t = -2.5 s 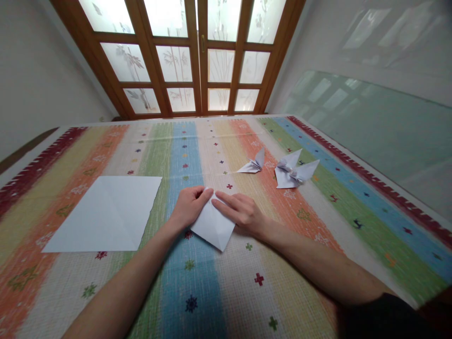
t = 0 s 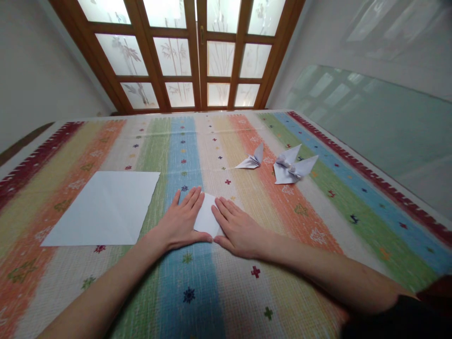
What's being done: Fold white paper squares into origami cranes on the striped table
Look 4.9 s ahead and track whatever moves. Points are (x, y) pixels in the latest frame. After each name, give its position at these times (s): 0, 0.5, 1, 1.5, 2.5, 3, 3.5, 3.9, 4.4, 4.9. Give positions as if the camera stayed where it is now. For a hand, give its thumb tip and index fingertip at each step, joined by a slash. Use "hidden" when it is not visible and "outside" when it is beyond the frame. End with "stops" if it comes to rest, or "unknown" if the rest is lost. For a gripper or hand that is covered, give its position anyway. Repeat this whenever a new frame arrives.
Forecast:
partly folded white paper square: (207, 216) (203, 212) (203, 211) (203, 213) (207, 202) stops
left hand: (211, 237)/(204, 195) (194, 218)/(195, 194) (185, 215)/(197, 204) (191, 234)/(199, 195) (191, 195)/(193, 193) (194, 203)/(199, 181) (205, 230)/(209, 203) (202, 228)/(200, 214) (196, 220)/(198, 212) (202, 218)/(202, 218)
right hand: (213, 240)/(212, 209) (217, 264)/(216, 235) (201, 238)/(199, 215) (210, 252)/(206, 208) (217, 223)/(207, 213) (213, 218)/(208, 214) (233, 201)/(228, 202) (217, 225)/(212, 217) (220, 216)/(215, 213) (218, 218)/(218, 214)

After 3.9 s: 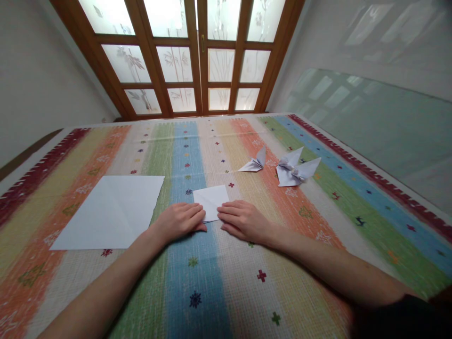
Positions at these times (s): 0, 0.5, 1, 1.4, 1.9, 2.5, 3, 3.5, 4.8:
left hand: (206, 231)/(204, 217) (201, 223)/(203, 216) (207, 222)/(207, 222) (211, 232)/(207, 226) (207, 228)/(207, 220) (208, 220)/(206, 220) (205, 215)/(201, 221) (206, 208)/(198, 217) (202, 204)/(196, 212)
right hand: (221, 228)/(216, 221) (225, 219)/(220, 217) (222, 222)/(222, 218) (225, 217)/(225, 220) (222, 218)/(224, 218) (221, 220)/(225, 219) (224, 213)/(227, 215) (224, 212)/(227, 214) (225, 209)/(229, 211)

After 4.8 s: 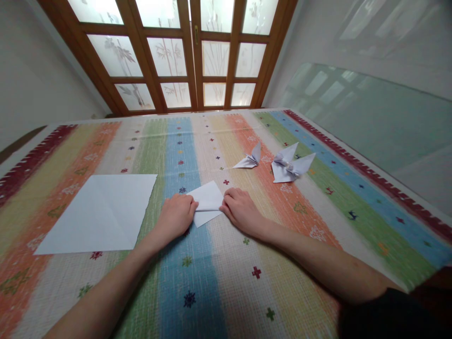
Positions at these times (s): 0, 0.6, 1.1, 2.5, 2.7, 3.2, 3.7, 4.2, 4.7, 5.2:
left hand: (196, 202)/(190, 211) (198, 210)/(190, 217) (197, 202)/(192, 208) (197, 203)/(194, 213) (198, 203)/(194, 210) (198, 203)/(194, 209) (216, 231)/(215, 210) (225, 253)/(215, 211) (224, 251)/(219, 214) (212, 227)/(206, 205)
right hand: (220, 207)/(224, 208) (222, 209)/(226, 209) (222, 205)/(225, 205) (220, 217)/(215, 215) (221, 218)/(216, 216) (223, 217)/(217, 214) (222, 218)/(220, 215) (233, 218)/(227, 210) (232, 209)/(225, 206) (224, 206)/(224, 208)

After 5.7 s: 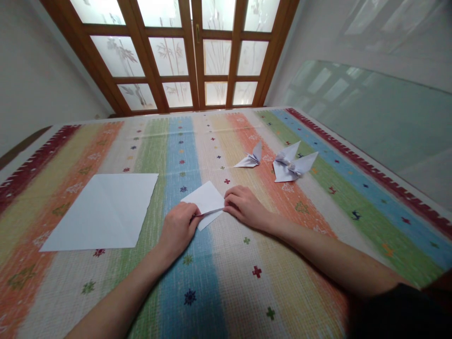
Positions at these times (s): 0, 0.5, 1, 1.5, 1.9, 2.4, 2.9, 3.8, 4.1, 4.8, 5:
left hand: (200, 214)/(198, 220) (201, 210)/(197, 218) (199, 206)/(198, 213) (199, 205)/(198, 207) (196, 205)/(195, 201) (227, 248)/(221, 210) (228, 249)/(223, 209) (218, 248)/(213, 211) (211, 253)/(203, 214) (196, 232)/(197, 213) (193, 220)/(193, 206)
right hand: (223, 208)/(226, 208) (223, 207)/(226, 208) (223, 205)/(226, 205) (223, 204)/(226, 203) (223, 204)/(226, 203) (227, 203)/(231, 203) (230, 216)/(222, 210) (226, 218)/(215, 212) (222, 206)/(217, 203) (209, 189)/(208, 189) (219, 194)/(212, 191)

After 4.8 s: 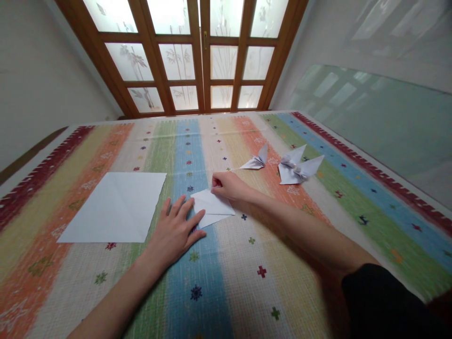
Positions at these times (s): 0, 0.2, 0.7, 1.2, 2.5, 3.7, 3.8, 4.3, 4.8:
partly folded white paper square: (210, 206) (211, 209) (214, 211) (213, 210) (220, 222) (220, 220) stops
left hand: (202, 230)/(203, 212) (199, 218)/(199, 205) (206, 213)/(206, 196) (201, 227)/(212, 210) (198, 234)/(197, 226) (202, 248)/(203, 227) (201, 246)/(202, 226) (196, 247)/(200, 228) (195, 246)/(202, 229)
right hand: (215, 189)/(214, 188) (225, 193)/(218, 191) (230, 213)/(224, 215) (228, 216)/(228, 220) (200, 218)/(207, 219) (208, 222)/(212, 221) (209, 222)/(212, 221) (215, 221)/(211, 219) (227, 219)/(219, 217)

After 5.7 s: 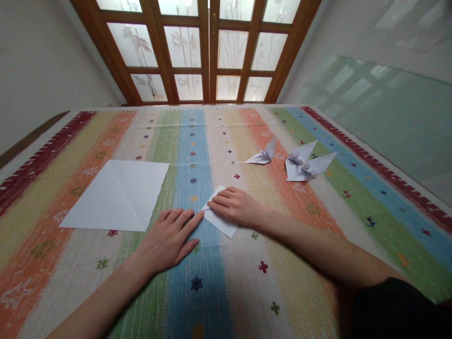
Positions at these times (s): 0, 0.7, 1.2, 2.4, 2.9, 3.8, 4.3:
partly folded white paper square: (223, 213) (222, 212) (222, 210) (224, 209) (219, 203) (226, 197) (229, 198)
left hand: (198, 237)/(202, 216) (198, 237)/(202, 218) (199, 235)/(202, 218) (201, 227)/(207, 212) (208, 231)/(214, 220) (215, 212)/(223, 201) (220, 225)/(229, 210)
right hand: (215, 210)/(211, 205) (216, 210)/(217, 209) (221, 213)/(215, 206) (231, 250)/(227, 223) (242, 210)/(239, 213) (243, 201)/(237, 204) (239, 192)/(240, 196)

